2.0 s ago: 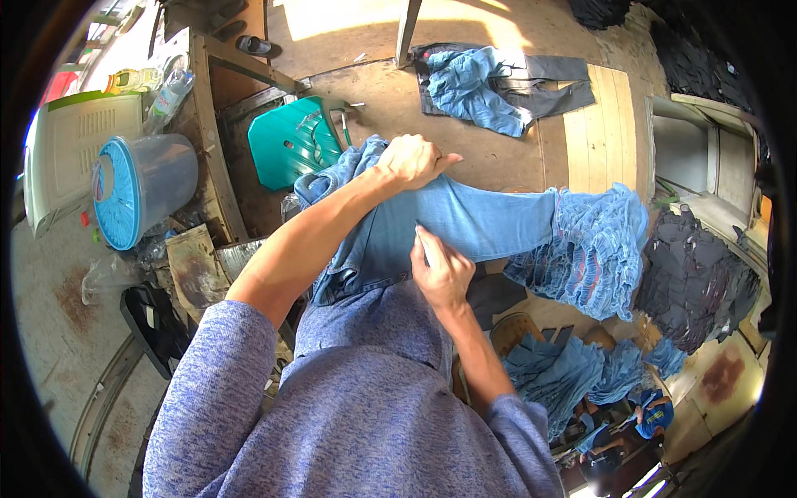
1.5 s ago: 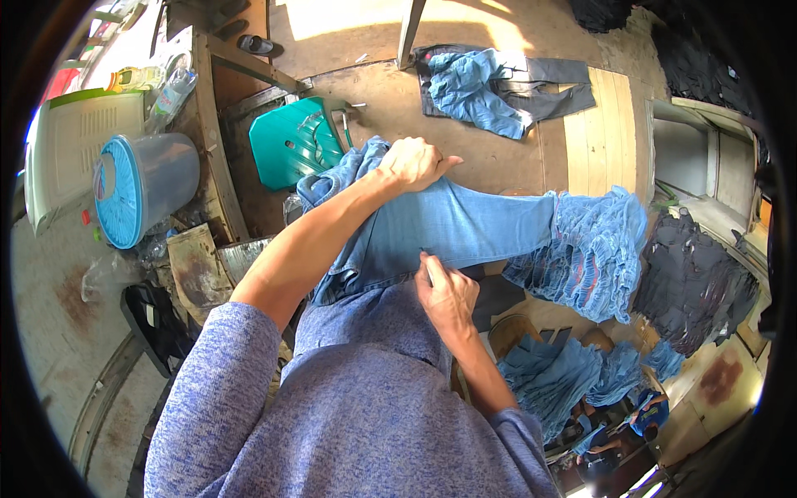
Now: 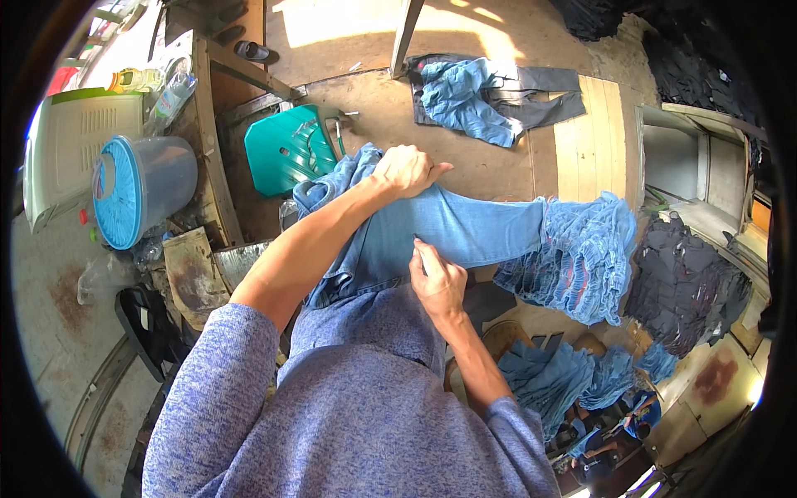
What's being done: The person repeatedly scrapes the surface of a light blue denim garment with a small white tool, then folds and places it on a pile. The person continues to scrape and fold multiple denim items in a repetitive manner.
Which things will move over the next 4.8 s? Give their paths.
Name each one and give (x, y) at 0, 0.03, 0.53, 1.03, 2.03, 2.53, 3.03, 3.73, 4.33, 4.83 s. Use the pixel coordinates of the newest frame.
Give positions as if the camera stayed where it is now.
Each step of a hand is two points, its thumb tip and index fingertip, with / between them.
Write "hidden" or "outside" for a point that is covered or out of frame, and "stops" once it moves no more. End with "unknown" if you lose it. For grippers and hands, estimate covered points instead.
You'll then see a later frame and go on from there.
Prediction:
light blue denim jeans: (423, 222) (423, 222) (421, 219) (414, 223) (430, 235) (438, 242) (437, 241) (438, 237) (446, 238) (431, 230)
small white scraping tool: (418, 249) (418, 250) (420, 246) (433, 239) (437, 240) (445, 249) (456, 249) (502, 244) (560, 239) (434, 246)
left hand: (449, 170)/(421, 176) (449, 169)/(421, 177) (450, 165)/(420, 171) (443, 167)/(418, 165) (396, 267)/(387, 253) (406, 262)/(413, 262) (414, 263)/(415, 258) (386, 266)/(391, 258) (385, 274)/(367, 245) (396, 266)/(389, 253)
right hand: (417, 253)/(416, 244) (418, 253)/(416, 244) (419, 249)/(418, 242) (432, 244)/(437, 234) (433, 240)/(441, 236) (432, 250)/(436, 249) (432, 249)/(430, 251) (486, 237)/(483, 237) (555, 225)/(556, 227) (414, 261)/(411, 258)

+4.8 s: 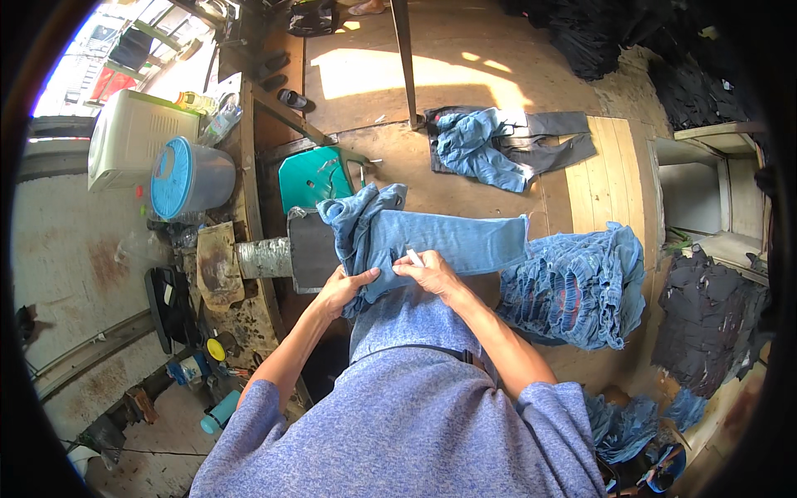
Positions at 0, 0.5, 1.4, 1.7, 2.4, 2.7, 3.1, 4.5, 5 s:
light blue denim jeans: (408, 239) (413, 238) (412, 235) (413, 241) (540, 235) (604, 199) (477, 156) stops
small white scraping tool: (415, 258) (417, 254) (413, 254) (474, 241) (682, 253) (722, 252) (636, 214) (473, 180) (474, 173)
left hand: (378, 269)/(377, 263) (380, 271)/(378, 263) (378, 271)/(376, 262) (367, 260)/(362, 253) (470, 211)/(472, 213) (540, 153)/(538, 156) (449, 133)/(435, 109) (377, 372)/(379, 370) (362, 365)/(359, 364)
right hand: (394, 268)/(395, 268) (396, 267)/(398, 267) (391, 258)/(395, 261) (458, 237)/(455, 253) (679, 232)/(670, 255) (720, 230)/(712, 252) (627, 206)/(624, 213) (464, 177)/(483, 178) (466, 178)/(481, 182)

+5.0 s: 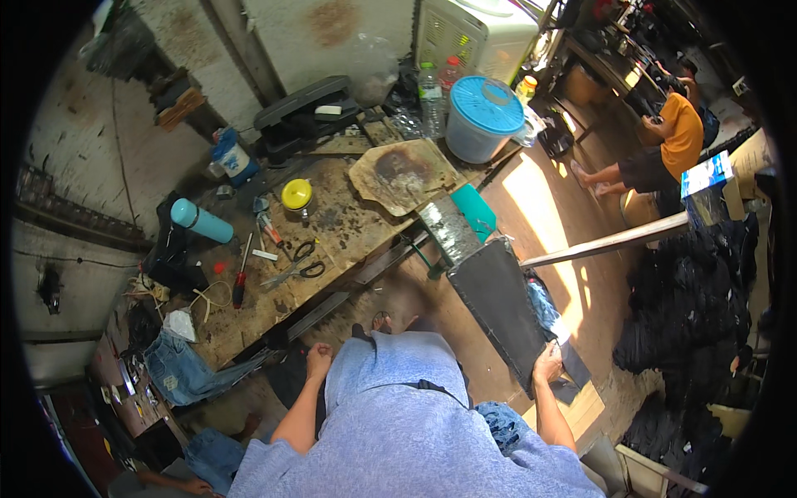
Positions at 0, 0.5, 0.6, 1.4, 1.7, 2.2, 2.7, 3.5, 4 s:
light blue denim jeans: hidden hidden hidden (530, 475) (536, 478) (585, 476) (546, 383) (523, 351) (503, 335)
small white scraping tool: (557, 341) (591, 400) (584, 425) outside (518, 497) (596, 495) hidden hidden (545, 390)
left hand: (330, 349)/(327, 346) (432, 302)/(428, 298) (440, 301)/(438, 298) (476, 312)/(475, 309) (521, 356)/(523, 354) (588, 480)/(579, 479) (558, 365)/(557, 374) (526, 295)/(524, 309) (495, 265)/(503, 242)
right hand: (554, 339)/(550, 348) (593, 392)/(581, 399) (583, 415)/(575, 419) outside (506, 493)/(520, 497) (596, 479)/(597, 489) (519, 396)/(530, 400) (490, 340)/(502, 338) (543, 378)/(539, 390)

